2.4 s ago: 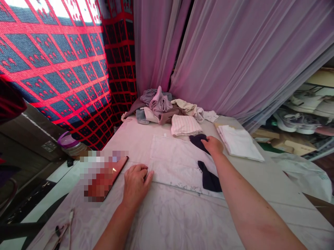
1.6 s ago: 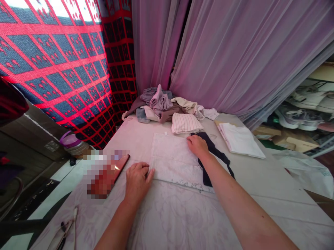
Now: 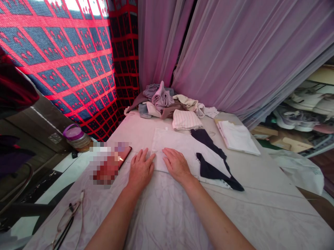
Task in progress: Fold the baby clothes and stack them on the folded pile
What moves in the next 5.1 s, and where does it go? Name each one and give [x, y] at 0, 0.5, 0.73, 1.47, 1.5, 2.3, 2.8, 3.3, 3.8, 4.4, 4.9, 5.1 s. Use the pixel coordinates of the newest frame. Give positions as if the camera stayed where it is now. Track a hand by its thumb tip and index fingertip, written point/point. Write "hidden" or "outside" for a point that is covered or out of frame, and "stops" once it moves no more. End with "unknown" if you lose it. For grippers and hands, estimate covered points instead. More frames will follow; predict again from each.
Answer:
left hand: [151, 163]/[155, 155] [160, 160]/[160, 153] [171, 163]/[167, 151] [199, 180]/[195, 166] [200, 178]/[196, 165] [214, 170]/[212, 162] unknown
right hand: [164, 158]/[161, 150] [211, 172]/[198, 164] [215, 177]/[207, 168] [221, 169]/[214, 165] [221, 170]/[213, 165] [220, 172]/[216, 174] [223, 171]/[218, 170] [217, 178]/[218, 175] [228, 183]/[224, 178] [233, 171]/[226, 164] [208, 168]/[208, 158] [205, 168]/[206, 158]

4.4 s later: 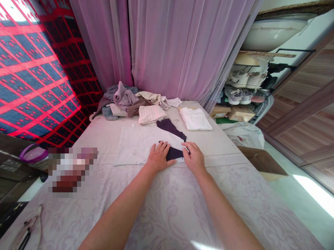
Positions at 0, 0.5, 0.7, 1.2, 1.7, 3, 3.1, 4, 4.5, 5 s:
left hand: [176, 160]/[171, 145] [163, 157]/[159, 146] [145, 161]/[141, 149] [133, 160]/[133, 151] [131, 154]/[131, 148] [124, 153]/[123, 153] [123, 151]/[120, 153] [121, 157]/[120, 160] [118, 176]/[120, 175] [115, 176]/[113, 176]
right hand: [185, 148]/[180, 144] [171, 152]/[171, 144] [169, 153]/[170, 144] [164, 158]/[162, 149] [169, 149]/[169, 144] [164, 147]/[162, 142] [148, 155]/[143, 151] [142, 155]/[139, 148] [150, 167]/[142, 166] [145, 172]/[138, 174]

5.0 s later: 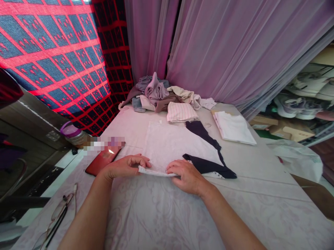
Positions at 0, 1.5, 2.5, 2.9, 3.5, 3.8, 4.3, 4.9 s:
left hand: [145, 175]/[142, 174] [137, 183]/[139, 182] [149, 149]/[147, 151] [150, 150]/[147, 149] [150, 154]/[148, 145] [146, 154]/[148, 143] [147, 157]/[148, 146] [163, 177]/[166, 160]
right hand: [174, 177]/[166, 177] [173, 184]/[169, 188] [184, 146]/[182, 145] [195, 162]/[193, 164] [209, 149]/[206, 146] [185, 155]/[181, 151] [182, 156]/[179, 152] [167, 173]/[162, 162]

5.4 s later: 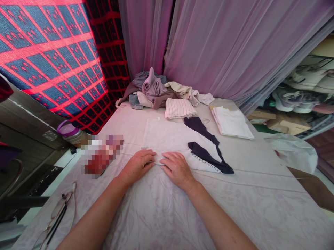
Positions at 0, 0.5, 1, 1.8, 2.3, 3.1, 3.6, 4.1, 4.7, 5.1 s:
left hand: [153, 163]/[155, 163] [154, 166]/[159, 162] [154, 167]/[157, 154] [154, 166]/[157, 163] [152, 165]/[155, 165] [158, 174]/[158, 154] [168, 162]/[164, 148] [167, 162]/[163, 147] [164, 157]/[161, 145] [181, 165]/[178, 151]
right hand: [162, 166]/[159, 164] [167, 148]/[168, 150] [162, 157]/[160, 147] [163, 170]/[157, 164] [162, 168]/[158, 164] [179, 175]/[180, 159] [190, 179]/[190, 162] [218, 161]/[217, 157] [224, 163]/[220, 161] [206, 170]/[199, 162]

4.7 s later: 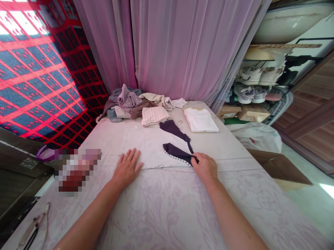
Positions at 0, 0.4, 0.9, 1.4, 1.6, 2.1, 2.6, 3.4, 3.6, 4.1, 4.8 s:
left hand: [141, 163]/[139, 152] [155, 168]/[153, 155] [155, 169]/[154, 157] unknown
right hand: [194, 157]/[192, 156] [176, 167]/[171, 161] [180, 159]/[174, 153] [175, 150]/[173, 151] [183, 142]/[181, 141] [177, 149]/[174, 148] [182, 142]/[183, 143] [171, 151]/[171, 143] [171, 150]/[173, 142] [172, 149]/[174, 142] [177, 164]/[179, 152]

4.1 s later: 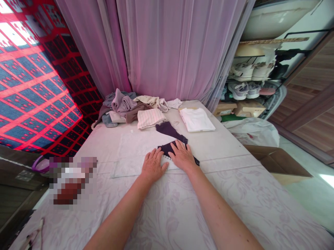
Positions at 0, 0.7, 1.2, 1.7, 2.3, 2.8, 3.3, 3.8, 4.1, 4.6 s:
white baby shirt with navy sleeves: [150, 147] [149, 149] [149, 150] [150, 150] [151, 150] [150, 149] [153, 151] [152, 150] [153, 155] [153, 157]
left hand: [166, 162]/[164, 153] [167, 162]/[165, 151] [165, 162]/[168, 155] [150, 170]/[148, 159] [135, 168]/[132, 158] [127, 150]/[128, 153] [124, 135]/[126, 133] [122, 135]/[123, 135] [119, 144]/[123, 144] [119, 149]/[122, 149]
right hand: [170, 151]/[171, 143] [175, 166]/[176, 154] [183, 166]/[182, 157] [186, 166]/[184, 159] [186, 167]/[185, 159] [179, 137]/[177, 134] [168, 126]/[170, 125] [168, 126]/[166, 122] [174, 136]/[170, 134] [180, 146]/[174, 145]

